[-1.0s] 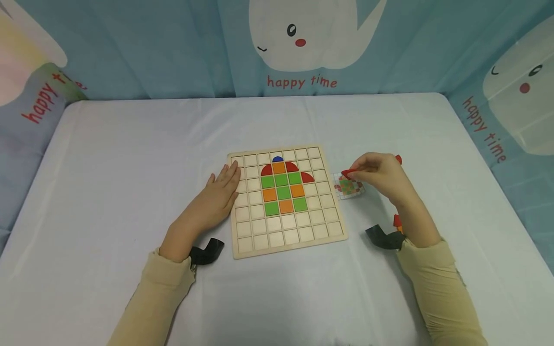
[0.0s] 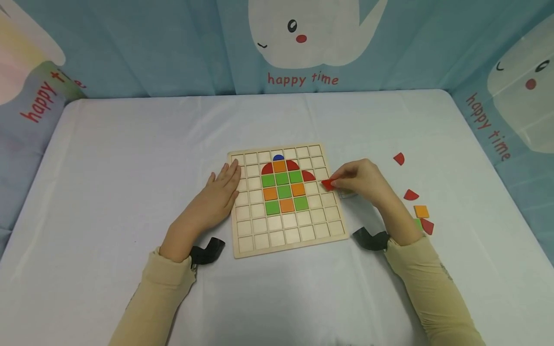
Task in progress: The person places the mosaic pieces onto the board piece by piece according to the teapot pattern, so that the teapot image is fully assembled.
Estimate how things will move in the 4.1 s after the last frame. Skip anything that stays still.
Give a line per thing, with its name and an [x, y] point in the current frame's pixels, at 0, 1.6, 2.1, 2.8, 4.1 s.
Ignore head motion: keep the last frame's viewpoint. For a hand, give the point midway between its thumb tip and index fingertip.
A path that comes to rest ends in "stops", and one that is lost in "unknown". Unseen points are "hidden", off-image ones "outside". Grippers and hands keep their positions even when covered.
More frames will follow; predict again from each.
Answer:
right hand: [328, 184] [329, 183] [376, 173] [413, 185] [406, 198]

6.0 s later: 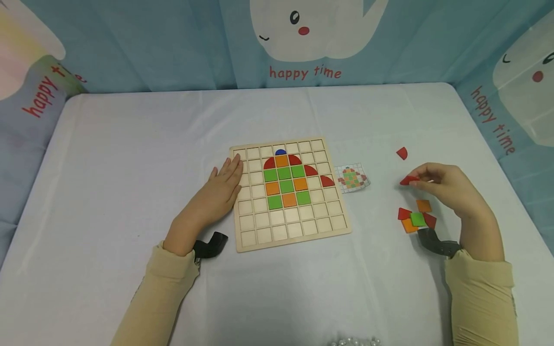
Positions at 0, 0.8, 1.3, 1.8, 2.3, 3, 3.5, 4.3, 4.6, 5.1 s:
red quarter-circle tile: [409, 180] [393, 175] [377, 173] [362, 176] [346, 180] [335, 187] [332, 191] stops
right hand: [409, 181] [394, 174] [377, 173] [359, 174] [342, 179] [332, 186] stops

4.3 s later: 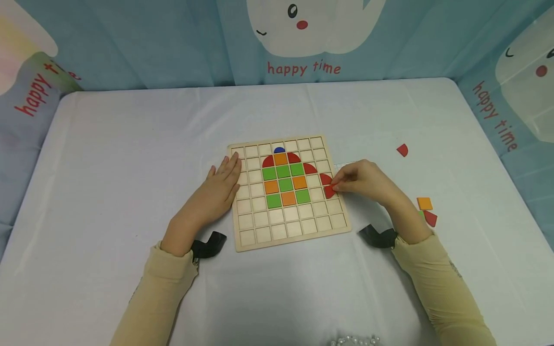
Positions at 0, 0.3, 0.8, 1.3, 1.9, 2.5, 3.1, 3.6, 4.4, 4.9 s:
orange square tile: [424, 204] [424, 204] [424, 204] [424, 204] [424, 204] [424, 204] [423, 203] [424, 202] [418, 202] [412, 201]
right hand: [329, 189] [329, 188] [329, 188] [332, 186] [365, 177] [397, 184] [426, 205] [426, 202] [416, 202] [410, 201]

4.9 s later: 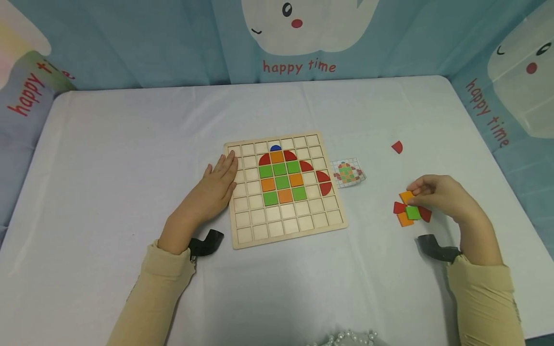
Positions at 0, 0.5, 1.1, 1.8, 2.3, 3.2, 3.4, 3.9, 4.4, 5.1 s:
orange square tile: [407, 197] [401, 197] [397, 200] [399, 201] [389, 199] [344, 208] [336, 207] [315, 208] [293, 210] [279, 210]
right hand: [406, 197] [401, 198] [396, 200] [396, 201] [390, 199] [344, 208] [335, 209] [314, 208] [292, 210] [277, 209]

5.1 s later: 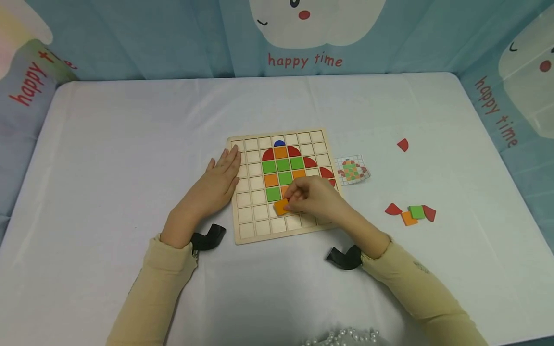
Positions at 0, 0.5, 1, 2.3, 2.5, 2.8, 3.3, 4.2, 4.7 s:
green square tile: [416, 211] [416, 211] [416, 211] [416, 211] [416, 211] [416, 211] [411, 192] [409, 185] [409, 183]
orange square tile: [409, 218] [409, 218] [409, 218] [409, 218] [409, 218] [409, 218] [399, 206] [395, 202] [395, 202]
right hand: [280, 206] [282, 206] [276, 209] [368, 214] [392, 222] [414, 226] [403, 209] [415, 184] [409, 184]

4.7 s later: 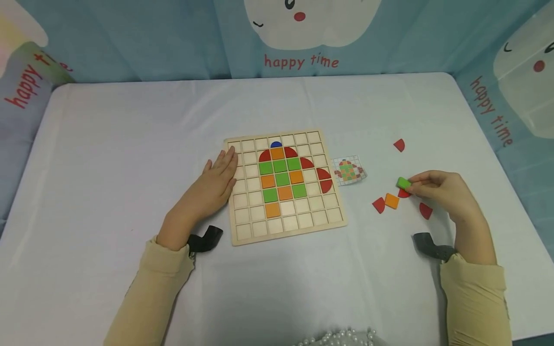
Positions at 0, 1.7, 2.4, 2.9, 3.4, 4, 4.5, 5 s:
green square tile: [404, 184] [401, 178] [374, 180] [354, 183] [332, 186] [306, 194] [296, 201] [292, 204]
right hand: [406, 184] [405, 178] [377, 180] [357, 184] [334, 185] [308, 193] [297, 201] [292, 203]

